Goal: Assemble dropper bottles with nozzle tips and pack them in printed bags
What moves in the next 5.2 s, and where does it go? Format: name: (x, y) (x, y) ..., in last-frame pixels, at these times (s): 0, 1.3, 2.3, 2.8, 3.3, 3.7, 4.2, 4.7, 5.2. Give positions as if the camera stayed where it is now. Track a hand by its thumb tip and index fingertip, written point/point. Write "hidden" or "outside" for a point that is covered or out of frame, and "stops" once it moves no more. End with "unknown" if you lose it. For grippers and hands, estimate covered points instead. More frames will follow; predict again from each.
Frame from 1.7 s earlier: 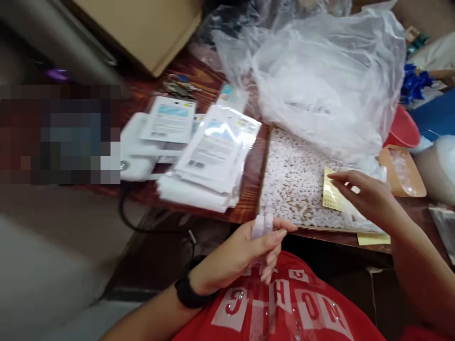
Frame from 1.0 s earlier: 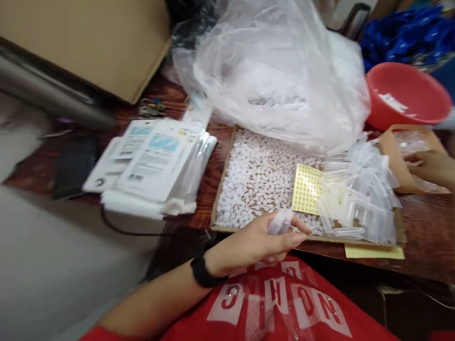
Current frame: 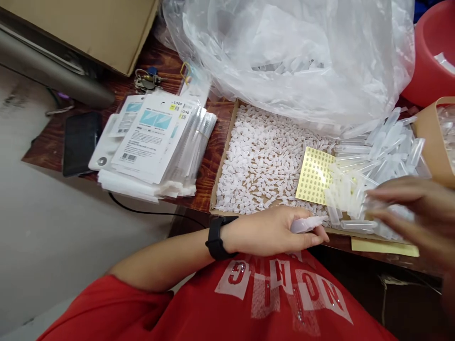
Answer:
pair of small translucent dropper bottles: (306, 224) (312, 237) (305, 223) (290, 202) (298, 213) (297, 231) (300, 242) stops
small clear bottle cap: (377, 204) (324, 237) (317, 225) (303, 194) (305, 213) (307, 230) (310, 252) stops
small clear bottle cap: hidden hidden hidden hidden (413, 165) (327, 228) (314, 233) (319, 232) hidden
left hand: (326, 245)/(328, 247) (310, 246)/(302, 251) (308, 224)/(303, 231) (317, 214)/(321, 210) (325, 230)/(323, 230) (310, 245)/(304, 248) (286, 230)/(303, 221) (290, 222)/(302, 212) (292, 223)/(300, 218)
right hand: (375, 209)/(368, 195) (318, 241)/(318, 233) (366, 198)/(356, 187) unknown

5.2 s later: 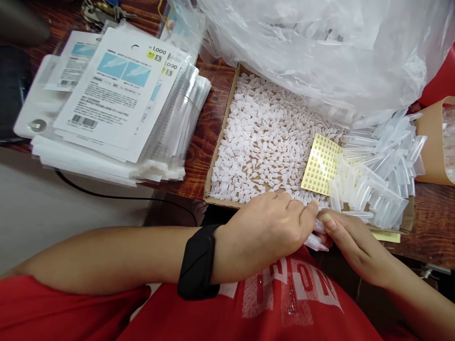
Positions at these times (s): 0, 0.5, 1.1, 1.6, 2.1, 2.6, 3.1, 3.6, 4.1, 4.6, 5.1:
pair of small translucent dropper bottles: (314, 236) (316, 231) (313, 222) (273, 165) (295, 176) (293, 173) (312, 176) (334, 180) (334, 187) (303, 199) hidden
clear bag with printed card: (112, 92) (112, 92) (112, 92) (112, 92) (112, 92) (61, 52) (149, 112) (188, 102) (252, 118) (280, 137) (297, 156)
small clear bottle cap: (323, 247) (323, 242) (322, 234) hidden hidden hidden hidden hidden hidden hidden hidden
white adhesive backing strip: hidden hidden hidden hidden hidden hidden (171, 248) (229, 194) hidden hidden hidden
left hand: (305, 215)/(310, 209) (306, 212)/(316, 201) (300, 213)/(309, 212) (296, 140)/(302, 169) (118, 91)/(90, 55) (26, 18)/(44, 61) unknown
right hand: (324, 226)/(325, 238) (320, 213)/(326, 244) (324, 222)/(326, 237) (291, 191)/(288, 170) (302, 184)/(306, 169) (300, 181)/(305, 165) unknown

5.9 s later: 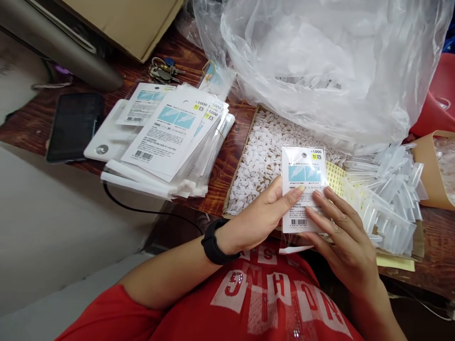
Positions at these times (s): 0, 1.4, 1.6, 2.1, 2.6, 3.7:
clear bag with printed card: (304, 190) (292, 187) (296, 186) (294, 195) (288, 195) (310, 189)
white adhesive backing strip: (295, 249) (294, 241) (288, 243) (295, 250) (289, 249) (302, 243)
left hand: (311, 189)/(314, 177) (298, 187)/(304, 182) (303, 192)/(309, 185) (303, 197)/(312, 191) (289, 196)/(305, 189) (303, 205)/(289, 165)
right hand: (308, 230)/(308, 211) (312, 223)/(318, 194) (301, 224)/(291, 201) (305, 223)/(292, 210) (305, 224)/(291, 204) (321, 227)/(318, 215)

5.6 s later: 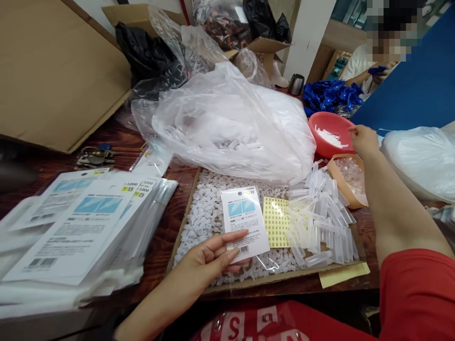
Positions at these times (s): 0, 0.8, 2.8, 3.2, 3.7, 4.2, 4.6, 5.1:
clear bag with printed card: (245, 224) (255, 232) (235, 264) (239, 254) stops
left hand: (246, 244)/(250, 232) (253, 257)/(261, 232) (242, 303)/(246, 276) (234, 297)/(247, 260) (232, 306)/(249, 260) (236, 303)/(250, 261) stops

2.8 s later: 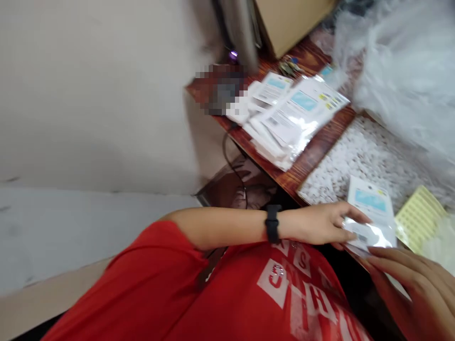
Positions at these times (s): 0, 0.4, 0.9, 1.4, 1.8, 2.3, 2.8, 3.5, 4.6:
clear bag with printed card: (370, 216) (369, 211) (368, 210) (368, 209) (367, 210) (368, 209) (368, 211) (372, 220) (395, 292)
left hand: (365, 247)/(373, 233) (359, 237)/(372, 222) (354, 241)/(372, 223) (357, 241)/(370, 224) (357, 241)/(371, 224) (359, 239)/(373, 224) (359, 232)/(372, 225) (361, 242)/(373, 227) unknown

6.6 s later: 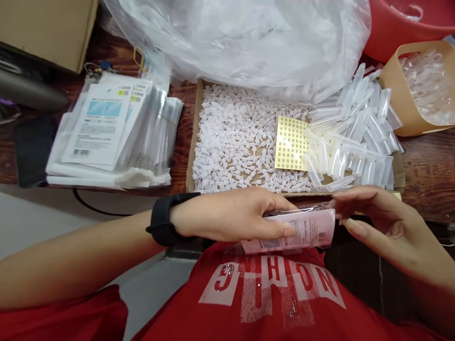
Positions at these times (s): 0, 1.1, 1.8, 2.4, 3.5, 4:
clear bag with printed card: (290, 230) (282, 259) (301, 162) (295, 174) (293, 177) (293, 179)
left hand: (297, 237)/(306, 231) (300, 240)/(289, 263) (311, 218)/(315, 215) (320, 219)/(306, 191) (301, 182)/(304, 168) (300, 180)/(315, 181)
right hand: (340, 225)/(332, 203) (309, 229)/(308, 229) (356, 160)/(354, 178) (341, 185)/(337, 198) (321, 209)/(332, 187) unknown

